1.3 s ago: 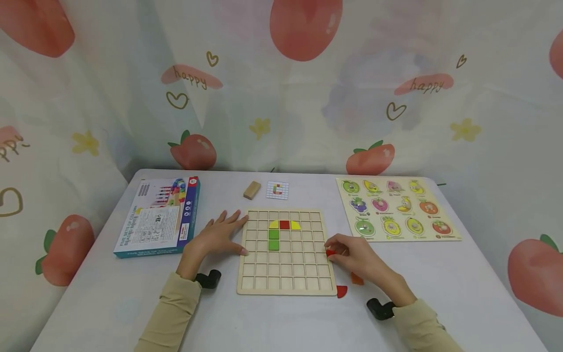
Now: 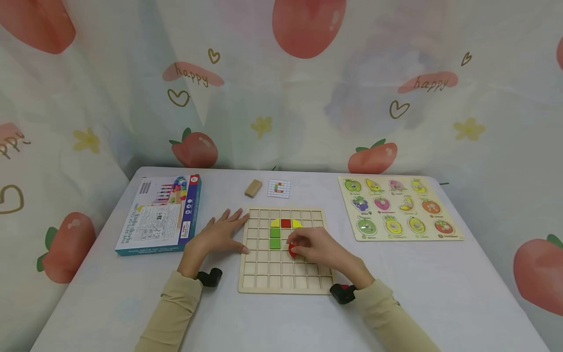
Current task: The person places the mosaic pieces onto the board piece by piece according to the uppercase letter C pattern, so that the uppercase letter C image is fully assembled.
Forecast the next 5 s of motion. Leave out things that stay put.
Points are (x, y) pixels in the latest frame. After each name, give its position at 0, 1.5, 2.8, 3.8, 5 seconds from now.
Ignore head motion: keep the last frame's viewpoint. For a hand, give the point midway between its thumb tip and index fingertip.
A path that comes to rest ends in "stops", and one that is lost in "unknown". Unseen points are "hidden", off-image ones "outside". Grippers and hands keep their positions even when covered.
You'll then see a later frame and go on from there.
red quarter-circle mosaic piece: (292, 250) (275, 254) stops
orange square mosaic piece: (359, 277) (359, 277) hidden (359, 277) (322, 260)
right hand: (300, 247) (282, 255) (328, 264) (362, 276) (330, 258)

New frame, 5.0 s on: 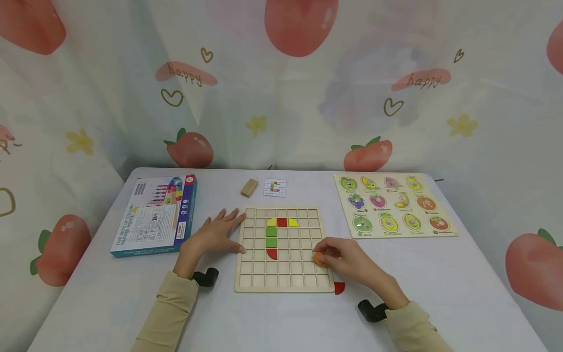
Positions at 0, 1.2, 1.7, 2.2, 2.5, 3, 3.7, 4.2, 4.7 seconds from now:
orange square mosaic piece: (318, 258) (284, 253) stops
red quarter-circle mosaic piece: (340, 287) (340, 287) (340, 287) (340, 287) (340, 287) (338, 289) (339, 283) (340, 272) (329, 262)
right hand: (326, 256) (294, 254) (295, 254) (311, 259) (328, 265) (344, 282) (346, 284) (346, 273) (336, 262)

